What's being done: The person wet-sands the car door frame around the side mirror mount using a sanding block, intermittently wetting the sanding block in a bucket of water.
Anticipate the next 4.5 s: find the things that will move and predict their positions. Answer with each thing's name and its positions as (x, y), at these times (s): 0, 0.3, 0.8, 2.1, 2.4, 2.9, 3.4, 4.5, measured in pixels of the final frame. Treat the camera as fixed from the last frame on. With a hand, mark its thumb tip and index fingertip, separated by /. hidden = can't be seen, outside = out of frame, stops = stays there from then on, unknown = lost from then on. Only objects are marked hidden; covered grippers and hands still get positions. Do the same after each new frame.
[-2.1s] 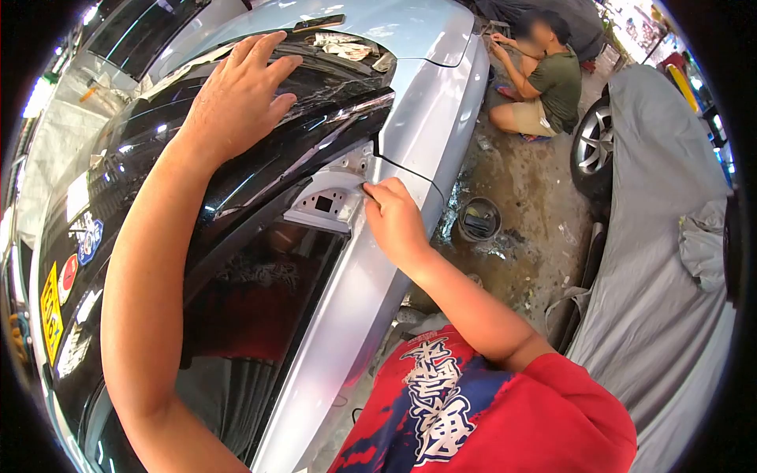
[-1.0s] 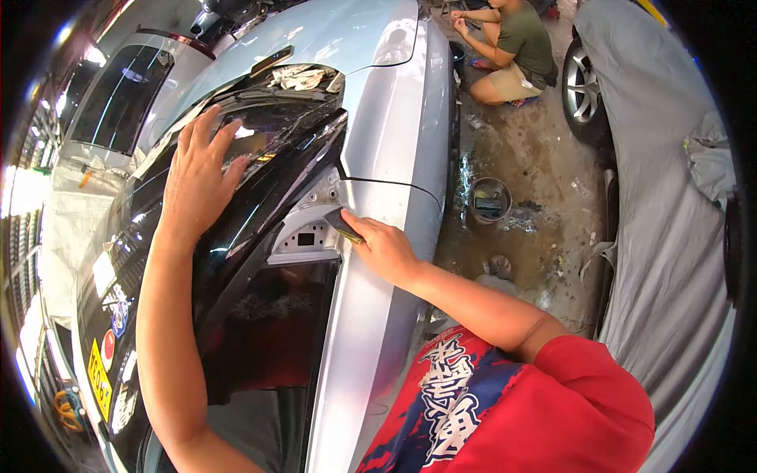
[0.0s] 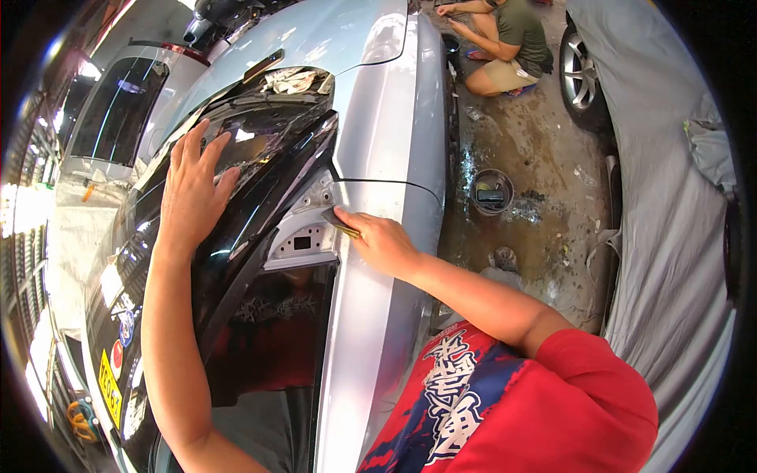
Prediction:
right hand: (352, 236)/(338, 207) (354, 242)/(339, 215) (349, 240)/(340, 214) (343, 234)/(341, 215) (339, 233)/(338, 216) (337, 235)/(338, 216) (338, 235)/(338, 216) (324, 239)/(324, 219)

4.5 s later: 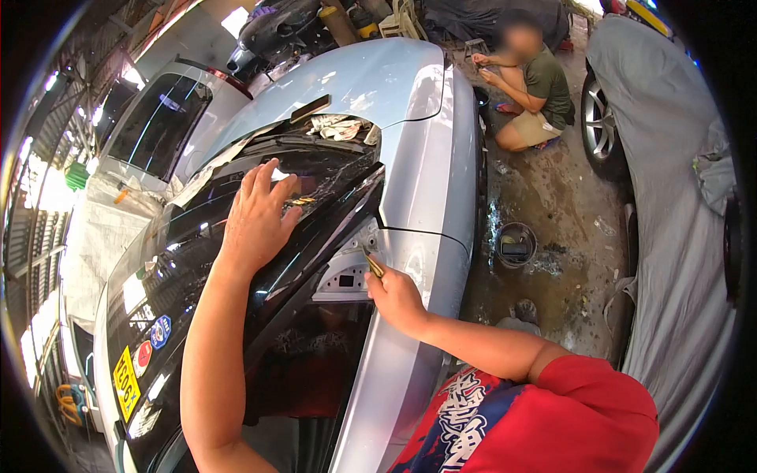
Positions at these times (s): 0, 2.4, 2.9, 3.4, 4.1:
black sanding block: (374, 265) hidden hidden hidden (365, 232)

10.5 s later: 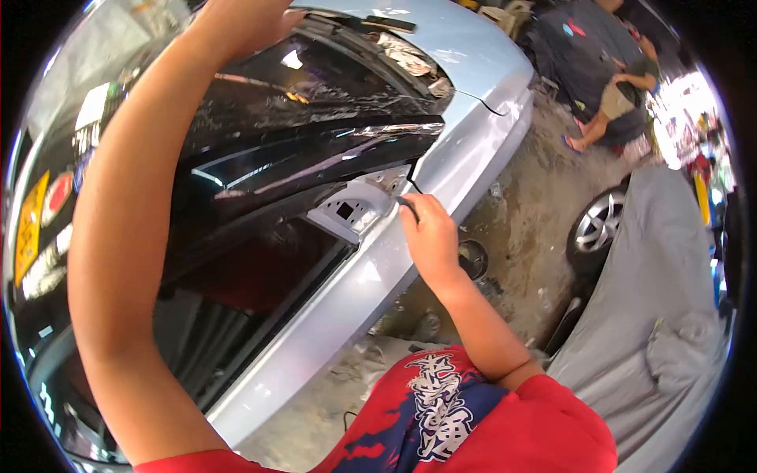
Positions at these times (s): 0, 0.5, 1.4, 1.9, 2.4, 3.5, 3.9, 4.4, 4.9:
black sanding block: (406, 205) (383, 221) (389, 204) hidden hidden (421, 187) (408, 180) (408, 178) (443, 223)
left hand: (293, 12)/outside (325, 19)/outside (327, 25)/outside (324, 25)/outside (323, 27)/outside (322, 28)/outside (321, 28)/outside (320, 29)/(334, 1) (309, 20)/outside
right hand: (401, 211)/(405, 197) (374, 230)/(395, 205) (369, 224)/(388, 196) (367, 203)/(368, 184) (368, 208)/(362, 185) (417, 202)/(420, 182) (407, 189)/(407, 172) (408, 193)/(404, 176) (435, 212)/(438, 208)

